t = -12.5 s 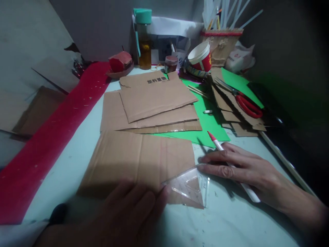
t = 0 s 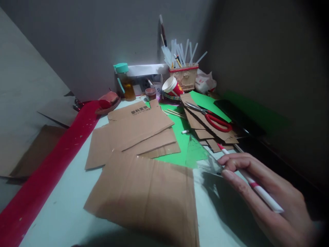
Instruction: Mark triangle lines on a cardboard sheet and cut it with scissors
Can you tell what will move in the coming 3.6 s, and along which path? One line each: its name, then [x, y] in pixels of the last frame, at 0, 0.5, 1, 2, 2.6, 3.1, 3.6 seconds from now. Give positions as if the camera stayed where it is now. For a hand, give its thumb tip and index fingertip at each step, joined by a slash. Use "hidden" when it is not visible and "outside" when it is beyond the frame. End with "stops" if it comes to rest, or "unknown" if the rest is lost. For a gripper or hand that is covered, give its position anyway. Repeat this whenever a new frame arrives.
clear plastic triangle ruler: [202, 158] [183, 198] [180, 194] [186, 187] [190, 182] [186, 188] [187, 197]
white marker pen with red tip: [251, 180] [225, 197] [211, 185] [212, 168] [222, 162] [216, 167] [216, 169]
right hand: [224, 169]/[227, 177] [207, 195]/[200, 192] [196, 207]/[185, 191] [218, 187]/[193, 182] [225, 177]/[207, 176] [220, 187]/[197, 180] [225, 219]/[198, 187]

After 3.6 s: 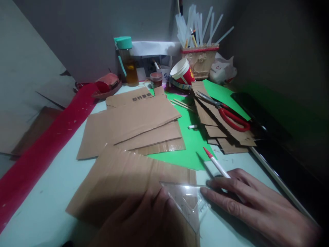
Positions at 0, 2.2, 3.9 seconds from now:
clear plastic triangle ruler: [188, 200] [191, 189] hidden
white marker pen with red tip: [224, 173] [227, 164] [251, 171]
left hand: [156, 219]/[169, 203] [165, 209]/[172, 196] unknown
right hand: [227, 227]/[201, 190] [232, 197]/[205, 177] [239, 183]/[220, 170]

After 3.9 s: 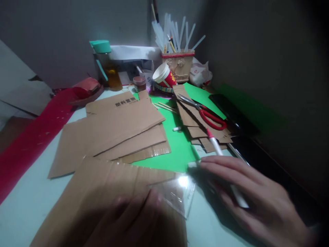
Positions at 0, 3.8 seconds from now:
white marker pen with red tip: [226, 168] [221, 164]
right hand: [218, 180]/[200, 170] [215, 181]/[198, 177]

